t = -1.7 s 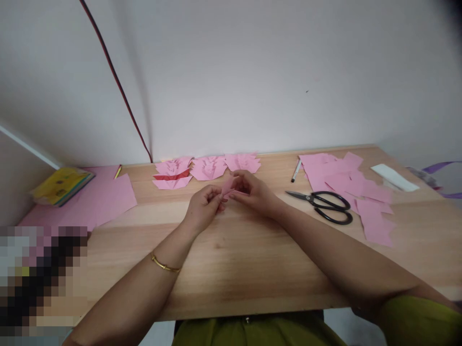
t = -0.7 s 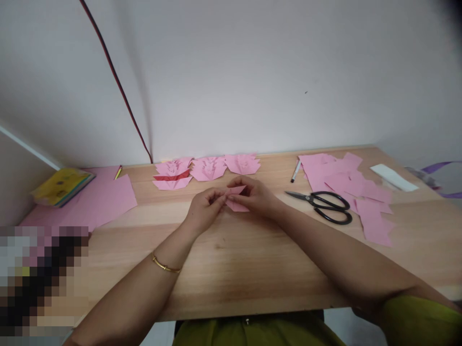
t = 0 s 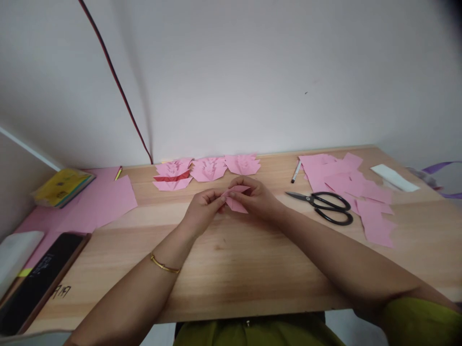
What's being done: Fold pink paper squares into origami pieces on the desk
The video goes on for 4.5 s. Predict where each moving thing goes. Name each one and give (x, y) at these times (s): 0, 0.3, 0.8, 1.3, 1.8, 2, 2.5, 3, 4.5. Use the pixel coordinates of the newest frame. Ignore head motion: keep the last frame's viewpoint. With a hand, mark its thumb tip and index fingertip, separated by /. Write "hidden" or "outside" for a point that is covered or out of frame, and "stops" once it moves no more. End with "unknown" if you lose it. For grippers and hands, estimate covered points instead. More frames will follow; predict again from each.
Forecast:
right hand: (231, 194)/(231, 191) (231, 197)/(233, 196) (230, 199)/(233, 200) (233, 195)/(228, 188) (232, 191)/(232, 197) (230, 193)/(231, 197) (229, 194)/(233, 202) stops

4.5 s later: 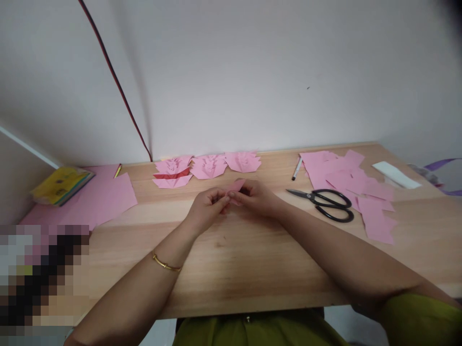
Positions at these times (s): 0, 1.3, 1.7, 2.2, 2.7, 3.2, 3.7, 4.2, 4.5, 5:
left hand: (232, 198)/(234, 200) (230, 195)/(228, 201) (230, 196)/(228, 202) (228, 193)/(227, 199) (228, 195)/(225, 192) (224, 190)/(218, 184) (228, 194)/(223, 187) (226, 201)/(231, 200) (231, 208)/(234, 209) (232, 210)/(233, 211)
right hand: (230, 194)/(233, 199) (232, 189)/(237, 198) (231, 192)/(235, 200) (232, 191)/(232, 194) (232, 199)/(232, 195) (237, 183)/(235, 177) (236, 188)/(235, 178) (239, 197)/(234, 190) (239, 196)/(233, 194) (234, 201)/(235, 202)

